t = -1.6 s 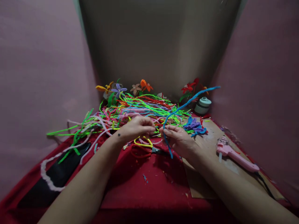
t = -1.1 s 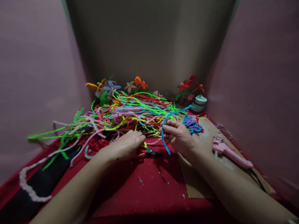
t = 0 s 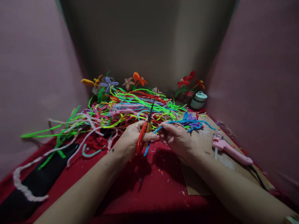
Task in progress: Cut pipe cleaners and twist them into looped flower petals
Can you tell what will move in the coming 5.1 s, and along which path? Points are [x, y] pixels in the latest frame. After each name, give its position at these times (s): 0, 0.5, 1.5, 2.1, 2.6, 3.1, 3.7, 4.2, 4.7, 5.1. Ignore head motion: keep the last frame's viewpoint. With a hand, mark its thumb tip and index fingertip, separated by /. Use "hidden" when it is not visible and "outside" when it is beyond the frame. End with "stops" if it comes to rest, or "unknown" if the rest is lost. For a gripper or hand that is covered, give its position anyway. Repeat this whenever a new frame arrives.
long blue pipe cleaner: [172, 123] [172, 122] [165, 125] [169, 127] [167, 127] [166, 127] [165, 128] [166, 126] [172, 122] [167, 123]
left hand: [158, 136]/[149, 132] [151, 135]/[144, 130] [156, 137]/[148, 131] [155, 133]/[148, 130] [157, 136]/[150, 130] [156, 136]/[149, 131] [158, 135]/[149, 128] [157, 133]/[145, 128] [161, 136]/[149, 130] [160, 135]/[149, 131]
right hand: [163, 124]/[161, 129] [161, 124]/[160, 128] [159, 128]/[158, 132] [156, 133]/[157, 137] [157, 133]/[158, 137] [157, 133]/[158, 138] [158, 134]/[159, 137] [158, 130]/[160, 134] [157, 132]/[160, 139] [156, 133]/[158, 134]

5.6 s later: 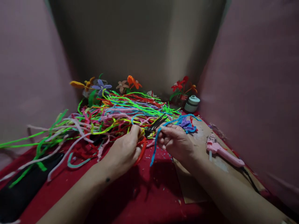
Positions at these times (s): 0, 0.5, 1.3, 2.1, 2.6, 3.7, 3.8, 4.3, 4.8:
red and yellow handled scissors: [147, 132] [147, 135] [146, 134] [146, 136] [138, 126] [143, 129] [145, 131] [145, 129] [142, 128]
long blue pipe cleaner: [167, 123] [173, 120] [172, 120] [169, 124] [164, 128] [160, 130] [156, 133] [150, 142] [144, 151]
left hand: [137, 144]/[139, 140] [137, 143]/[138, 141] [133, 141]/[136, 142] [133, 143]/[137, 144] [156, 137]/[144, 135] [153, 146]/[144, 142] [155, 148]/[145, 142] [154, 145]/[148, 139] [152, 145]/[144, 139]
right hand: [162, 129]/[163, 134] [166, 124]/[168, 127] [164, 126]/[166, 129] [163, 129]/[166, 133] [155, 135]/[157, 139] [152, 137]/[153, 142] [153, 134]/[155, 139] [150, 137]/[154, 142] [153, 134]/[157, 139]

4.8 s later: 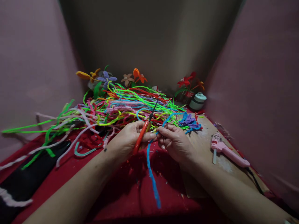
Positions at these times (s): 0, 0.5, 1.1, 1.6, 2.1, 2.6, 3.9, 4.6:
red and yellow handled scissors: [149, 121] [149, 121] [148, 120] [149, 126] [148, 127] [149, 127] stops
long blue pipe cleaner: [150, 144] [140, 152] [144, 151] [155, 129] [156, 145] [159, 147] stops
left hand: [158, 139]/[150, 133] [154, 139]/[146, 136] [157, 134]/[148, 129] [136, 134]/[142, 127] [136, 134]/[140, 131] [137, 134]/[140, 130] [137, 137]/[140, 133] [135, 137]/[139, 133]
right hand: [159, 128]/[163, 133] [157, 135]/[165, 141] [162, 129]/[159, 133] [169, 123]/[170, 126] [171, 124]/[173, 126] [172, 124]/[173, 126] [171, 124]/[171, 125] [170, 125]/[170, 125]

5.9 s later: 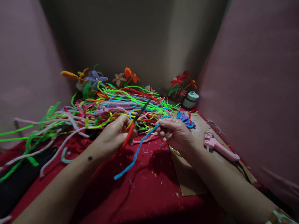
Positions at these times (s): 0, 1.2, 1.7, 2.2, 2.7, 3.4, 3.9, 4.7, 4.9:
red and yellow handled scissors: [134, 121] [141, 122] [137, 120] [140, 123] [141, 123] [140, 122] [143, 124] stops
long blue pipe cleaner: [142, 142] [128, 154] [128, 153] [122, 161] [123, 163] [124, 164] [124, 167] [119, 183] [120, 185]
left hand: [138, 134]/[132, 130] [150, 139]/[141, 132] [147, 135]/[141, 132] [147, 140]/[141, 133] [149, 138]/[142, 132] [148, 135]/[139, 132] [152, 140]/[141, 132] [152, 136]/[138, 131] [152, 137]/[139, 130]
right hand: [159, 122]/[159, 125] [158, 121]/[162, 124] [155, 123]/[159, 127] [155, 125]/[152, 132] [153, 127]/[148, 129] [152, 130]/[152, 129] stops

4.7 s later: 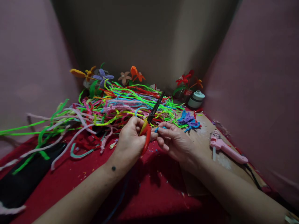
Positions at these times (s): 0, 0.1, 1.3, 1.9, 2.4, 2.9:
red and yellow handled scissors: [149, 121] [150, 121] hidden [147, 130] stops
long blue pipe cleaner: [128, 179] [128, 181] [140, 162] [152, 161] [154, 163] [155, 164]
right hand: [159, 130]/[161, 127] [159, 130]/[160, 127] [163, 125]/[167, 130] [174, 124]/[172, 124] [171, 126]/[172, 125] [172, 126]/[172, 125]

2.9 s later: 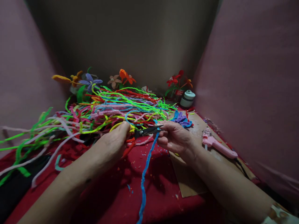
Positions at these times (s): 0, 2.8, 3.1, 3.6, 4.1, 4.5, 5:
red and yellow handled scissors: [137, 133] hidden [122, 121] [138, 131] stops
long blue pipe cleaner: [145, 169] [132, 152] [139, 130] [150, 124] [149, 127] [149, 127] [151, 126]
right hand: [161, 128]/[161, 128] [160, 123]/[160, 125] [160, 121]/[160, 123] [161, 122]/[161, 123] [160, 123]/[161, 124] [159, 123]/[160, 123] [159, 123]/[158, 121]

